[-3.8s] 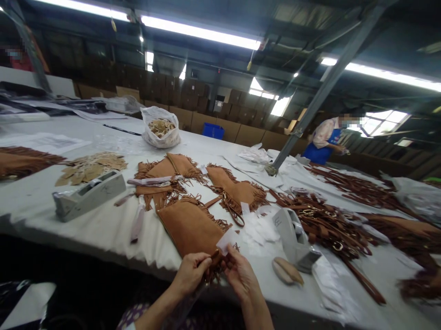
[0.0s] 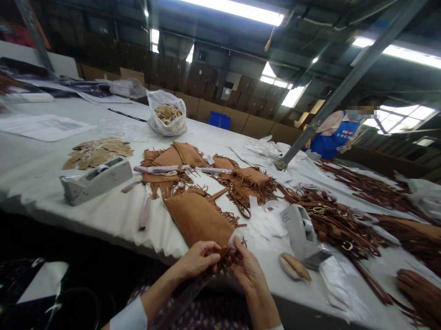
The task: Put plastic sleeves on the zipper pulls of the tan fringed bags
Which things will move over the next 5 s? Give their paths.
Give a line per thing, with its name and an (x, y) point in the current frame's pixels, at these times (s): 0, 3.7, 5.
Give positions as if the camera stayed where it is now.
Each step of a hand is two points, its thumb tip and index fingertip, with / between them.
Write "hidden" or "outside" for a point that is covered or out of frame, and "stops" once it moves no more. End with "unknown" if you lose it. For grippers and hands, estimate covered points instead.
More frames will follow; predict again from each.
tan fringed bag: (200, 220) (205, 234) (203, 230)
clear plastic sleeve: (184, 301) (196, 302) (188, 295)
small white wrapping paper: (236, 238) hidden (198, 281)
left hand: (224, 256)/(226, 258) (202, 287)/(197, 292) (203, 275)/(200, 284)
right hand: (235, 236)/(235, 242) (222, 288)/(217, 278) (216, 286)/(212, 293)

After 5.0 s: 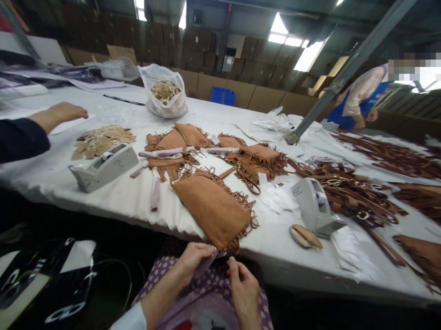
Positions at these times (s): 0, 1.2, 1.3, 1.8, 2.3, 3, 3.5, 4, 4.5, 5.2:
clear plastic sleeve: (205, 265) (201, 271) (202, 271) (204, 271) (204, 277) (180, 285) (188, 279) (196, 273) (208, 273) hidden
left hand: (217, 249)/(215, 255) (210, 248)/(210, 262) (208, 248)/(208, 262) (213, 254)/(205, 264) (213, 255)/(214, 268) (211, 262)/(217, 253) (208, 265)/(218, 255) (183, 272)/(187, 264) (215, 255)/(213, 268) (214, 255)/(210, 266)
right hand: (230, 257)/(226, 263) (210, 251)/(212, 265) (210, 251)/(212, 264) (213, 251)/(215, 263) (212, 252)/(216, 264) (215, 249)/(217, 261) (212, 250)/(214, 259) (211, 252)/(212, 259) (212, 253)/(215, 262) (213, 254)/(213, 264)

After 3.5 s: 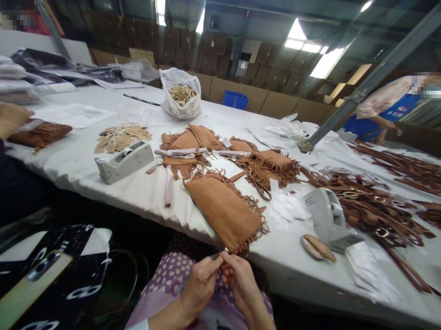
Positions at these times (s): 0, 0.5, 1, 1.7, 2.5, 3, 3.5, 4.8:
clear plastic sleeve: (198, 276) (206, 271) (218, 273) hidden hidden hidden hidden hidden
left hand: (219, 265)/(228, 256) (193, 269)/(196, 262) (227, 255)/(223, 269) (224, 256)/(220, 266) (228, 258)/(216, 271) unknown
right hand: (224, 250)/(225, 260) (223, 252)/(223, 260) (224, 254)/(225, 263) (224, 255)/(223, 265) (379, 235)/(366, 241) (365, 233)/(364, 238) (366, 255)/(367, 264) (222, 258)/(225, 271)

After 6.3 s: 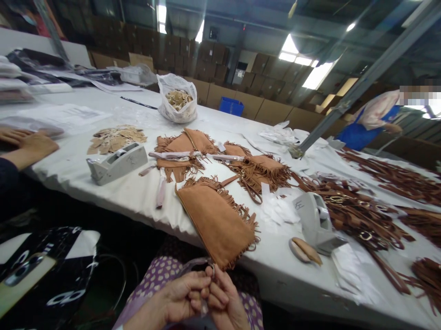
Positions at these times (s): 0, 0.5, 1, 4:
tan fringed bag: (217, 222) (215, 226) (208, 232) (182, 139)
tan fringed bag: (267, 166) (267, 166) (267, 166) (237, 204)
clear plastic sleeve: (194, 266) (200, 290) hidden hidden
left hand: (211, 281)/(212, 276) (202, 305)/(205, 300) (201, 246)/(202, 238) (228, 254)/(223, 258)
right hand: (216, 264)/(208, 270) (249, 233)/(250, 229) (228, 244)/(228, 237) (273, 238)/(269, 234)

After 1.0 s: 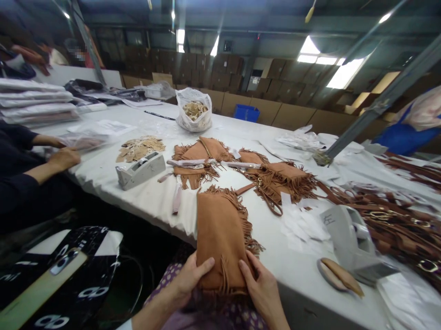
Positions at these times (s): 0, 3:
tan fringed bag: (222, 243) (197, 148)
tan fringed bag: (287, 174) (254, 216)
left hand: (214, 258)/(216, 249) (243, 270)/(238, 274)
right hand: (244, 259)/(244, 251) (296, 257)/(291, 252)

